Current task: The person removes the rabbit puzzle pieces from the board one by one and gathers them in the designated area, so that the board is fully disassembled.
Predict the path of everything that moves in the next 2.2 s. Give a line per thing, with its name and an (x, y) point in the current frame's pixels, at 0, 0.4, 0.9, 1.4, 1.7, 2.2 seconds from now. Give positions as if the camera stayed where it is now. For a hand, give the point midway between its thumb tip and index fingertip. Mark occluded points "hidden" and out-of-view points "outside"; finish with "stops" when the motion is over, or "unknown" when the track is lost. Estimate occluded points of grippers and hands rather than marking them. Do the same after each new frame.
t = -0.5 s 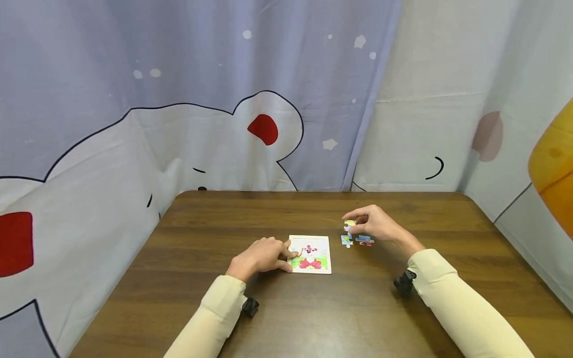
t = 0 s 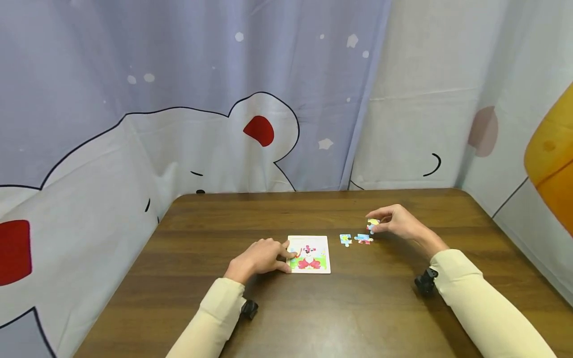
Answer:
yellow and blue corner puzzle piece: (372, 225) (384, 235) (383, 240) stops
right hand: (364, 223) (375, 233) (375, 238) stops

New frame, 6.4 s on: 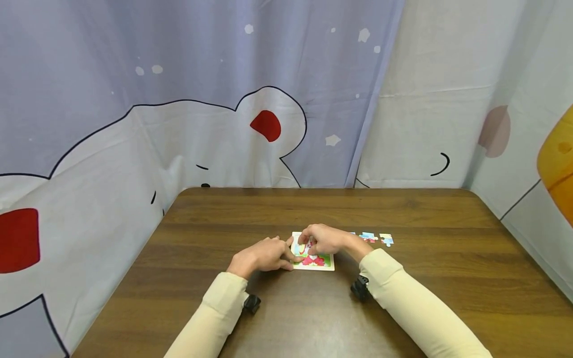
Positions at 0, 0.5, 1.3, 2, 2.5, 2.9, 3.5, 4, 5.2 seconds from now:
blue and orange edge puzzle piece: (300, 248) (300, 247) (299, 247) (300, 244) (310, 236) (327, 235) (352, 239) (355, 250) (354, 251)
right hand: (302, 248) (300, 246) (298, 244) (297, 238) (309, 230) (324, 229) (350, 233) (352, 244) (351, 251)

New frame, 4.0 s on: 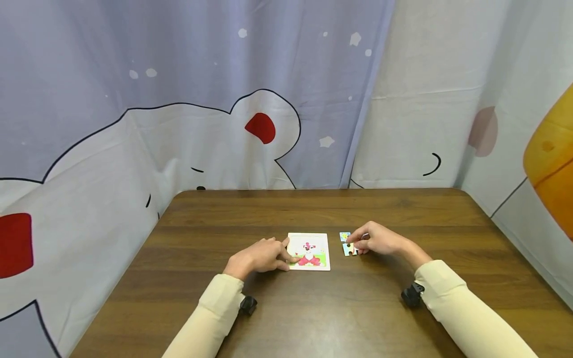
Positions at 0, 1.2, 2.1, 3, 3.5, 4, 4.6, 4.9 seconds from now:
right hand: (347, 244) (346, 251) (346, 251) (347, 251) (348, 248) (336, 239) (316, 239) (310, 243)

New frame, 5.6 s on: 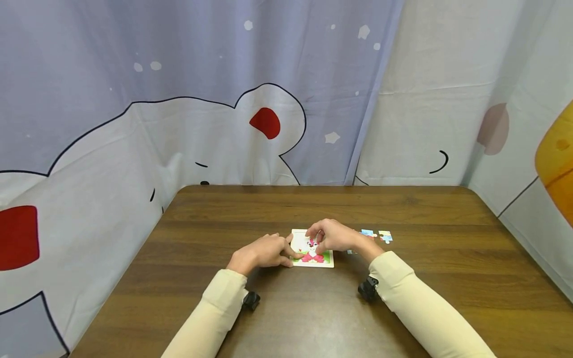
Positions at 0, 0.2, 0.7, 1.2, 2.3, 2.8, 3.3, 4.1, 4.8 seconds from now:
pink and white rabbit face puzzle piece: (312, 245) (312, 245) (312, 245) (312, 244) (314, 243) (315, 243) (315, 243) (316, 235) (341, 232)
right hand: (308, 243) (308, 243) (308, 244) (309, 245) (311, 244) (313, 244) (312, 243) (313, 232) (337, 226)

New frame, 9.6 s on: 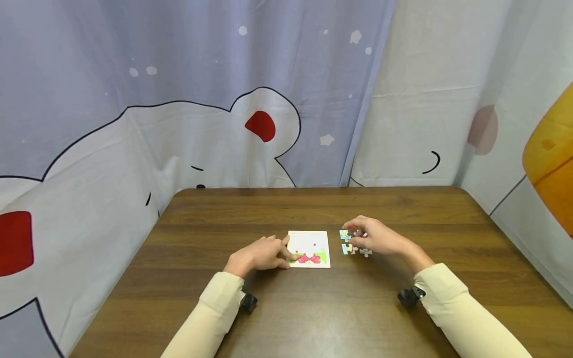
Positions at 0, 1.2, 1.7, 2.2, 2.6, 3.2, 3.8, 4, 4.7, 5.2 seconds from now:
pale blue and pink edge puzzle piece: (321, 248) (321, 248) (320, 245) (319, 243) (320, 242) (320, 242) (320, 242) (320, 242) (321, 239) (323, 236)
right hand: (343, 234) (309, 246) (308, 246) (309, 244) (308, 244) (309, 243) (308, 246) (308, 246) (310, 243) (313, 239)

